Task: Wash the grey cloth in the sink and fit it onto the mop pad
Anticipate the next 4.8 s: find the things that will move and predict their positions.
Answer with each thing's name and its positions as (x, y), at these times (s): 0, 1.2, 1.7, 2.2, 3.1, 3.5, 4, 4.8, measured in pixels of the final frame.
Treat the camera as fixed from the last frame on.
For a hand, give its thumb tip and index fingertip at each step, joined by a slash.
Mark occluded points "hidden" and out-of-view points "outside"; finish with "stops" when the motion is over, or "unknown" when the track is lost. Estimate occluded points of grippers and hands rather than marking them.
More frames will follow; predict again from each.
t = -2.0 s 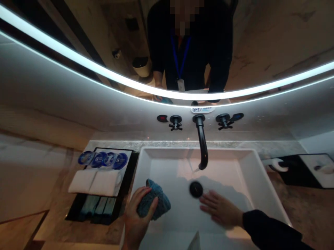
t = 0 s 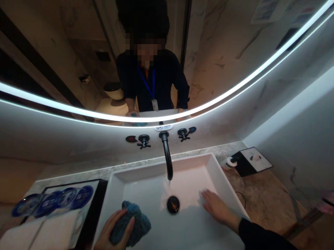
grey cloth: (133, 224) (109, 242) (111, 248) (157, 200) (171, 188) (172, 190) (171, 194) (172, 197)
left hand: (130, 222)/(124, 213) (106, 241)/(101, 234) (108, 244)/(103, 236) (146, 188)/(152, 187) unknown
right hand: (206, 206)/(204, 199) (191, 226)/(179, 226) (157, 202)/(153, 200) (162, 179)/(160, 189) (179, 177)/(177, 175) (180, 188)/(177, 185) (164, 180)/(165, 190) (173, 184)/(177, 188)

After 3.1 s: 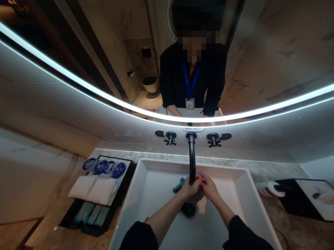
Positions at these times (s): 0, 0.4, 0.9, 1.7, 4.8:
grey cloth: (189, 189) (190, 192) (189, 195) (189, 199) (185, 193)
right hand: (199, 181)/(197, 178) (199, 192)/(196, 188) (184, 179)/(183, 189) (193, 188)/(196, 193) (185, 183)/(185, 184)

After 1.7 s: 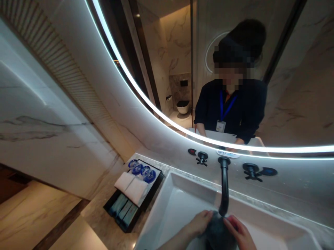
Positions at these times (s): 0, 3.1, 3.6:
grey cloth: (218, 233) (211, 225) (233, 227)
left hand: (212, 213)/(214, 218) (210, 224)/(211, 213) (229, 215)/(235, 207)
right hand: (224, 219)/(227, 228) (213, 213)/(213, 215) (233, 210)/(231, 210)

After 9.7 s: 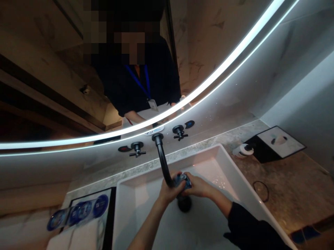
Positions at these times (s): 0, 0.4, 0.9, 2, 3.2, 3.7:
grey cloth: (183, 183) (182, 190) (182, 189) (180, 212) (180, 216) (178, 241)
left hand: (183, 182)/(181, 175) (184, 187)/(183, 180) (183, 184)/(180, 178) (182, 206)/(179, 197) (181, 214)/(181, 213) (175, 221)/(172, 227)
right hand: (183, 196)/(182, 177) (197, 194)/(196, 185) (194, 181)/(192, 181) (187, 200)/(177, 218) unknown

